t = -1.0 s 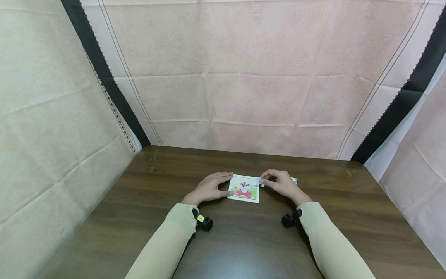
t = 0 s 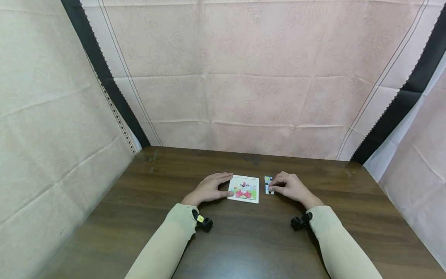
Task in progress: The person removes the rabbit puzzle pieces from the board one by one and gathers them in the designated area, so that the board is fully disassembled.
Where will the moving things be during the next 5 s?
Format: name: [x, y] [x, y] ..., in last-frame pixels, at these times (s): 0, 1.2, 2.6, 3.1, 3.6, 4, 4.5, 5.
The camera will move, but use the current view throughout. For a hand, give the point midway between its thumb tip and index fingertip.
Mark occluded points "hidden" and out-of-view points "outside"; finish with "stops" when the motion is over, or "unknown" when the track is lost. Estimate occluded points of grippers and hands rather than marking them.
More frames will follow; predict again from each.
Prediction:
right hand: [267, 188] [267, 190] [268, 190] [268, 183] [255, 185] [242, 183] stops

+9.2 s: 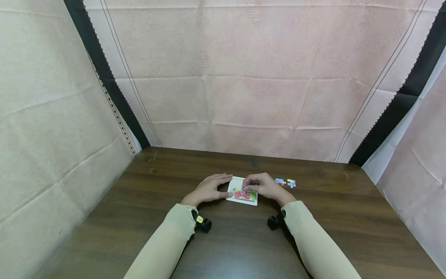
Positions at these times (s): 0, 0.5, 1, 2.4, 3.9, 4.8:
white and pink rabbit face puzzle piece: [245, 188] [245, 188] [245, 187] [246, 185] [283, 192] [283, 193]
right hand: [242, 188] [242, 188] [241, 185] [243, 184] [280, 187] [280, 189]

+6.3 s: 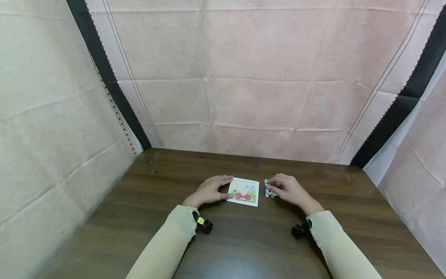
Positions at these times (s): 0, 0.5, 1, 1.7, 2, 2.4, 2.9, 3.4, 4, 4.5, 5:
light blue and lilac puzzle piece: [251, 189] [251, 189] [250, 187] [251, 188] [252, 187] [251, 187] [252, 186] [252, 187] [260, 183] [274, 183] [296, 188]
right hand: [266, 186] [248, 186] [248, 189] [247, 188] [248, 188] [248, 188] [248, 188] [248, 187] [256, 183] [271, 182] [293, 187]

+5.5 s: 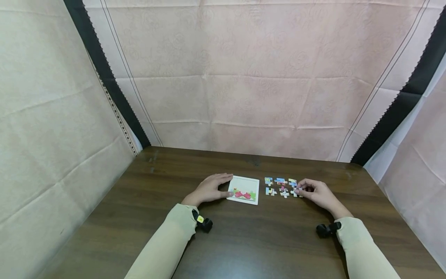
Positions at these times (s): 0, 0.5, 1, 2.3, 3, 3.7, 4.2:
right hand: [295, 190] [294, 191] [294, 190] [294, 184] [248, 186] [232, 189] [231, 193]

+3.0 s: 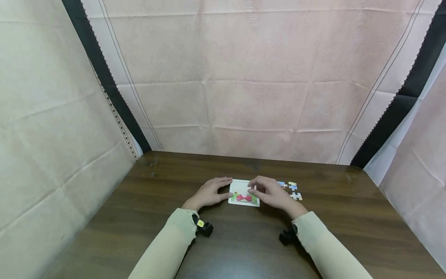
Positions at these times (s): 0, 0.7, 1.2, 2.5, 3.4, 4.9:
right hand: [248, 190] [232, 193] [231, 197] [234, 194] [236, 193] [239, 194]

